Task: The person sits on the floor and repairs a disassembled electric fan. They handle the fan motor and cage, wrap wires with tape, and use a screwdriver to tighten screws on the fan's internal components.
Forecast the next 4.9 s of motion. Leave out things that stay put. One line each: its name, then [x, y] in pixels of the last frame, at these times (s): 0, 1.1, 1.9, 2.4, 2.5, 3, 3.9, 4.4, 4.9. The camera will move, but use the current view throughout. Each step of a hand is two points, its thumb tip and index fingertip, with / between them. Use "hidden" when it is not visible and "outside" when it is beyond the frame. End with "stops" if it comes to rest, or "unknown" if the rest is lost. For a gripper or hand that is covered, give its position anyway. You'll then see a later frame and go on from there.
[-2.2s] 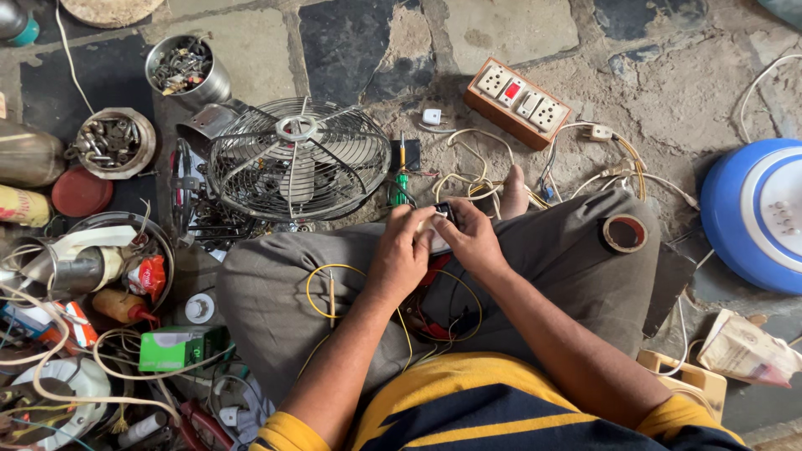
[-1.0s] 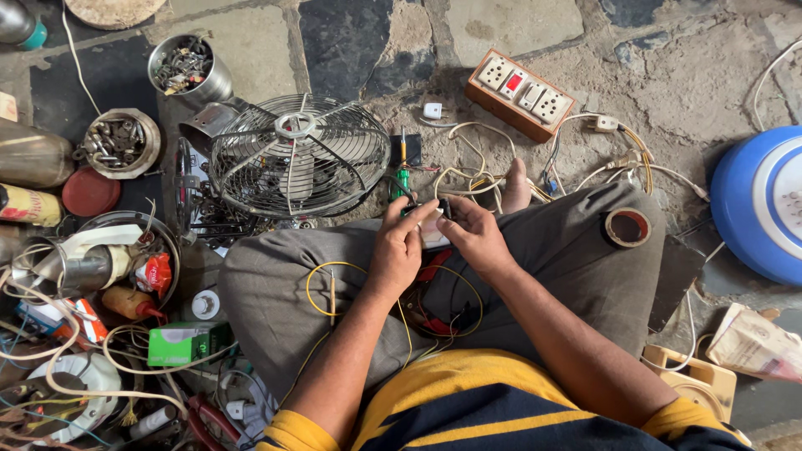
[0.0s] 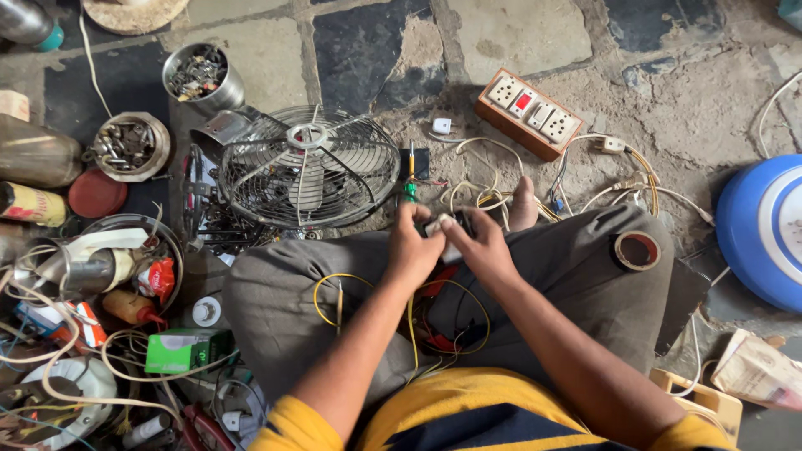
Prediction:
small metal cage fan: [308, 169] [304, 165] [322, 105] [326, 92] stops
small black box with white insert and cord: [447, 234] [456, 170] [490, 142] [468, 140] [463, 137] [466, 151] [455, 168] [490, 157] [484, 156]
left hand: [445, 222]/[426, 208] [316, 236]/[293, 172] [383, 95]/[351, 64] [388, 168]/[374, 163] [415, 227]/[398, 228] [377, 199]/[384, 195] [409, 164]/[407, 154] [430, 159]/[427, 148] [444, 162]/[444, 150]
right hand: [448, 216]/[454, 205] [453, 151]/[466, 147] [490, 125]/[493, 120] [468, 116]/[475, 114] [463, 113]/[471, 112] [466, 130]/[471, 129] [464, 148]/[449, 151] [491, 152]/[471, 151] [496, 147]/[478, 155]

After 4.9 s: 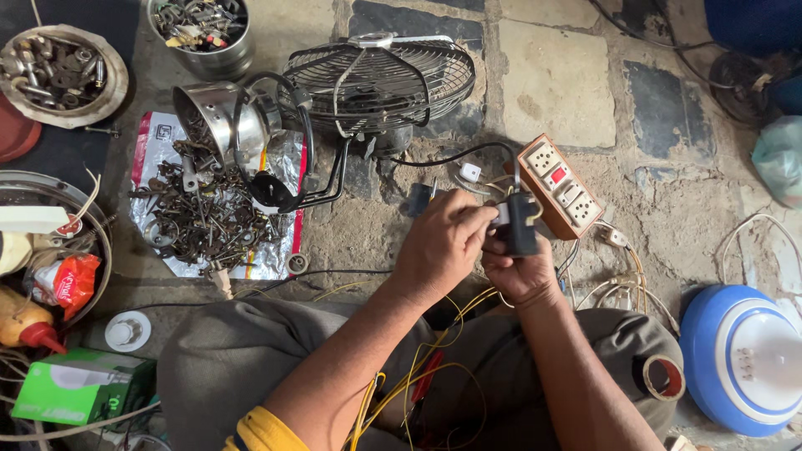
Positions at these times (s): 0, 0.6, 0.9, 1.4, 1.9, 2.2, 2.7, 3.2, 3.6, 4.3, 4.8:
small black box with white insert and cord: [516, 224] [478, 224] [472, 226] [466, 226] [461, 225] [460, 228] [456, 224] [454, 227] stops
left hand: [483, 223]/[488, 212] [465, 227]/[465, 203] [456, 234]/[456, 204] [449, 228]/[451, 204] [440, 224]/[439, 202] [440, 222]/[443, 202] [434, 217]/[441, 198] [434, 221]/[439, 202] [433, 218]/[434, 201] [427, 218]/[427, 209] [440, 220]/[435, 208]
right hand: [520, 213]/[499, 214] [491, 209]/[488, 196] [467, 216]/[478, 201] [460, 212]/[484, 190] [456, 213]/[491, 199] [456, 220]/[468, 206] [464, 233]/[468, 220] [460, 231]/[459, 212] [455, 225]/[468, 209] [454, 218]/[462, 218] [457, 216]/[464, 214]

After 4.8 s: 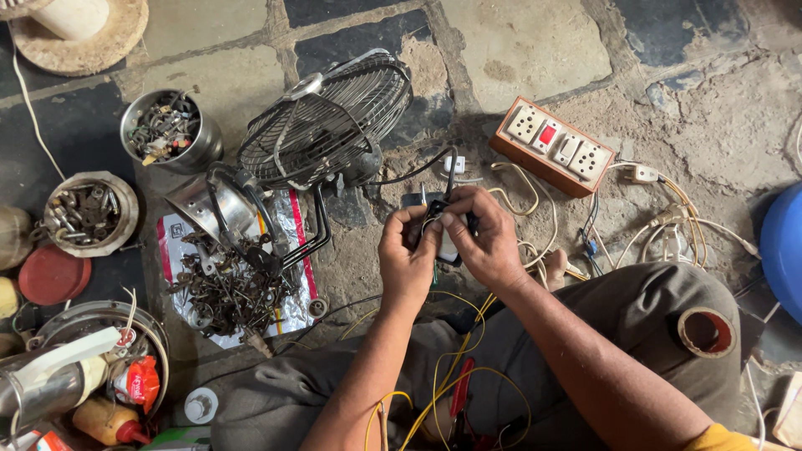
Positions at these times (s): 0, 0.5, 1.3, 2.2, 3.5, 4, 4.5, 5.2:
small black box with white insert and cord: [446, 232] [441, 229] [443, 225] [445, 223] [459, 222] [461, 226] [462, 221] [465, 220]
red-handled cutting pliers: [461, 405] [461, 405] [461, 405] [461, 405] [461, 405] hidden hidden [541, 391]
left hand: [436, 224]/[429, 213] [437, 217]/[427, 213] [437, 215]/[431, 213] [442, 215]/[434, 213] [444, 207]/[440, 207] [446, 207]/[443, 206] [450, 204]/[447, 202] [452, 203]/[449, 203]
right hand: [446, 219]/[453, 214] [448, 218]/[452, 211] [449, 210]/[450, 206] [453, 208]/[452, 204] [481, 352]/[463, 343] [505, 407]/[496, 420] [504, 424]/[497, 411] [544, 398]/[550, 389]

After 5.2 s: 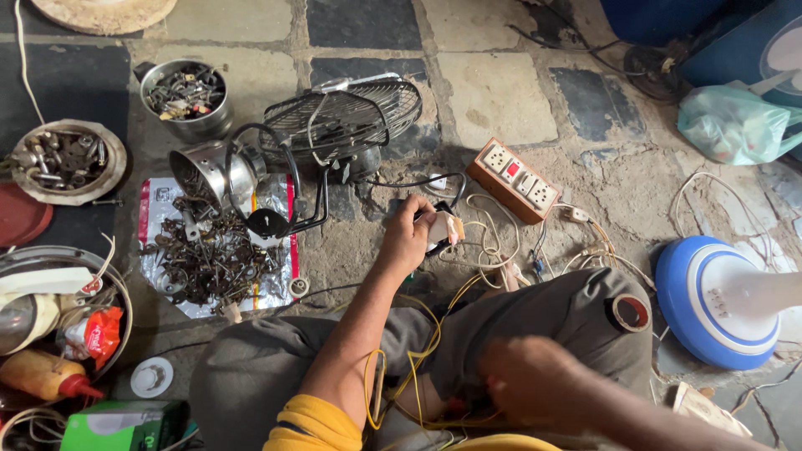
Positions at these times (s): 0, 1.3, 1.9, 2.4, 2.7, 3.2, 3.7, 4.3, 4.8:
red-handled cutting pliers: [496, 382] [561, 349] [474, 214] [485, 202] [484, 192] [480, 200] [474, 199] [467, 202] [502, 248]
left hand: [432, 213]/[429, 213] [435, 206]/[433, 206] [434, 207]/[433, 205] [439, 219]/[435, 208] [439, 218]/[438, 209] [444, 217]/[443, 211] [443, 217]/[443, 208] [447, 220]/[445, 211] [442, 216]/[439, 207]
right hand: [498, 390]/[503, 383] [542, 329]/[539, 329] [455, 212]/[471, 209] [478, 213]/[487, 194] [492, 215]/[488, 198] [494, 222]/[496, 211] [493, 220]/[487, 202] [484, 220]/[485, 203] [488, 241]/[506, 219]

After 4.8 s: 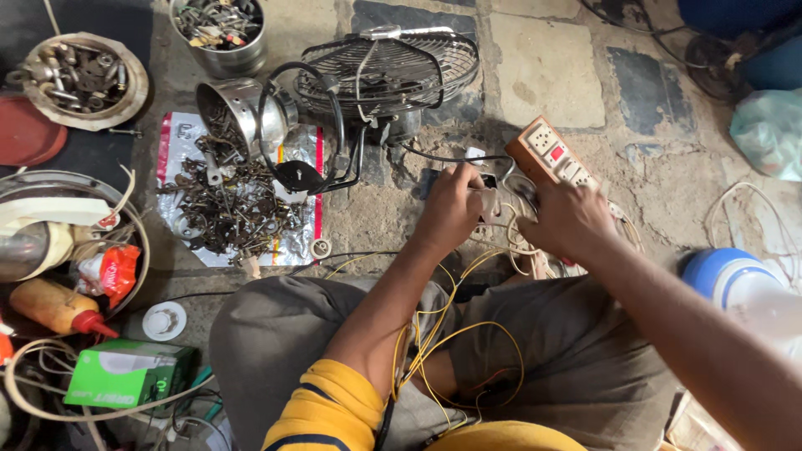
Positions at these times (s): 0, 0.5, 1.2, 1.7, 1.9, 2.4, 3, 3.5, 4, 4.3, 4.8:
small black box with white insert and cord: [481, 200] [476, 205] [461, 202] [465, 200] [467, 196] stops
red-handled cutting pliers: [551, 238] [567, 241] [603, 247] stops
left hand: [476, 194]/[475, 184] [471, 196]/[470, 185] [457, 189]/[447, 175] [458, 186]/[448, 175] [460, 184]/[448, 174] [459, 186]/[448, 175] [457, 183]/[442, 170] [460, 183]/[443, 170] [463, 183]/[445, 172] [464, 182]/[448, 169] [466, 184]/[451, 170]
right hand: [520, 226]/[542, 205] [491, 198]/[495, 184] [478, 195]/[476, 182] [484, 213]/[485, 192] [485, 209]/[478, 189] [487, 189]/[496, 174] [491, 193]/[487, 176] [493, 190]/[489, 177] [472, 194]/[486, 179] [493, 194]/[495, 176] [500, 179]/[495, 176]

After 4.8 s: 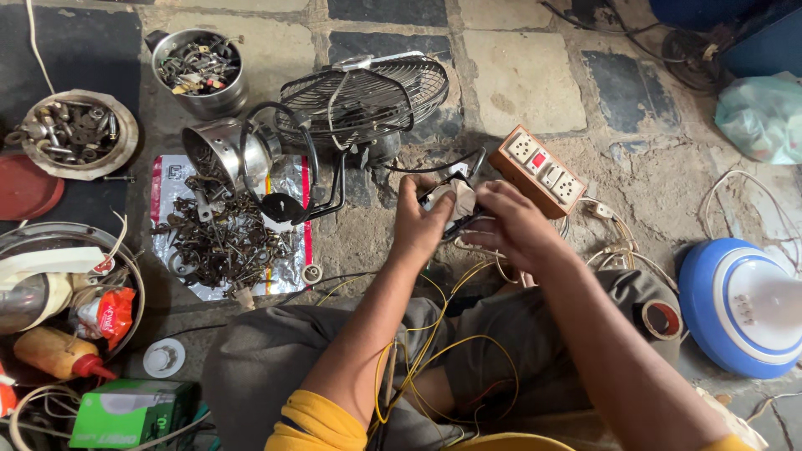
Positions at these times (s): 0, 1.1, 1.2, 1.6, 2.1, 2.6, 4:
left hand: [451, 198]/[435, 185] [452, 201]/[440, 193] [446, 199]/[434, 189] [447, 194]/[432, 186] [449, 194]/[440, 182] [447, 194]/[442, 178] [431, 208]/[424, 196]
right hand: [482, 191]/[478, 189] [480, 218]/[470, 211] [479, 224]/[469, 211] [478, 219]/[475, 203] [465, 203]/[469, 200] [469, 174]/[472, 182] [462, 211]/[452, 199]

